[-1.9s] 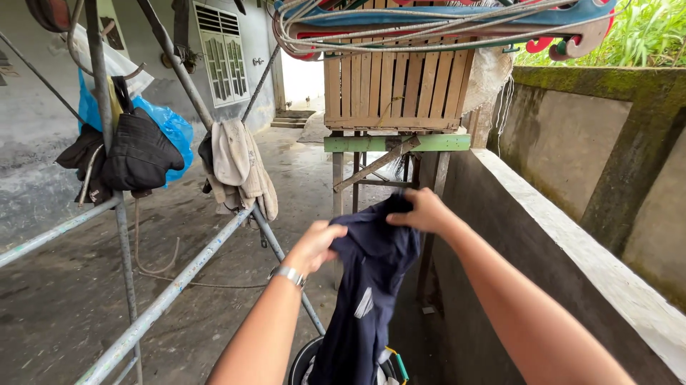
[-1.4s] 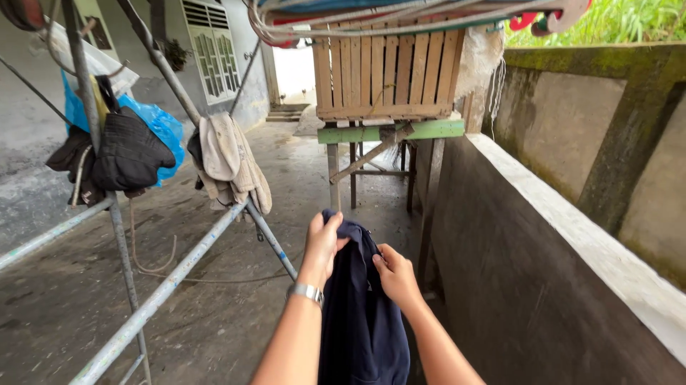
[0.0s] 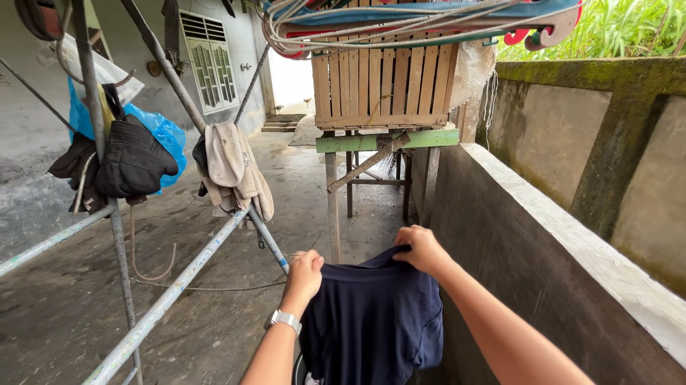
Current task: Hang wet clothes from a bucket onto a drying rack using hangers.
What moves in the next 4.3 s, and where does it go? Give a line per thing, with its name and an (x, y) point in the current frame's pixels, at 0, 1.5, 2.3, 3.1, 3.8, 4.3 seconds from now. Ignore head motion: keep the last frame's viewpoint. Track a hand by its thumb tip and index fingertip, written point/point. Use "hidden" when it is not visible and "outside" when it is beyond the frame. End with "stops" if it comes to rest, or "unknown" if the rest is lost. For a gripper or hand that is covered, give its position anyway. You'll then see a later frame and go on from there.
navy blue T-shirt: (370, 321) (336, 224) (343, 168) (358, 334) (389, 360) (387, 364)
white wire hanger: hidden hidden outside (386, 265) (433, 273) (427, 297)
left hand: (319, 256)/(317, 261) (328, 45)/(326, 67) outside (367, 181)/(375, 182) (375, 296)/(368, 285) (367, 268)/(365, 267)
right hand: (397, 258)/(400, 244) (425, 67)/(424, 67) outside (365, 260)/(379, 258) (425, 281)/(435, 275) (433, 308)/(435, 297)

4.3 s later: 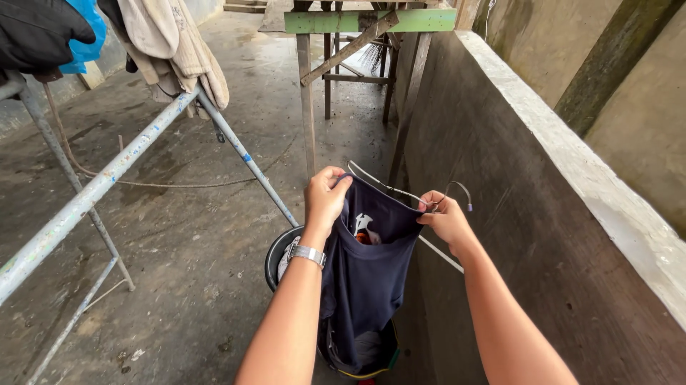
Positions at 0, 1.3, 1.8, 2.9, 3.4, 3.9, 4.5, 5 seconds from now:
navy blue T-shirt: (367, 273) (382, 250) (394, 232) (308, 186) (176, 263) outside hidden hidden
white wire hanger: (413, 209) (426, 170) (398, 124) outside (26, 79) hidden hidden hidden
left hand: (349, 178)/(346, 177) (327, 165)/(324, 163) (356, 147)/(340, 130) (152, 17)/(132, 38) outside unknown
right hand: (417, 219)/(421, 209) (425, 148)/(445, 172) (389, 105)/(406, 112) (407, 34)/(409, 32) (202, 81)/(209, 79) outside unknown

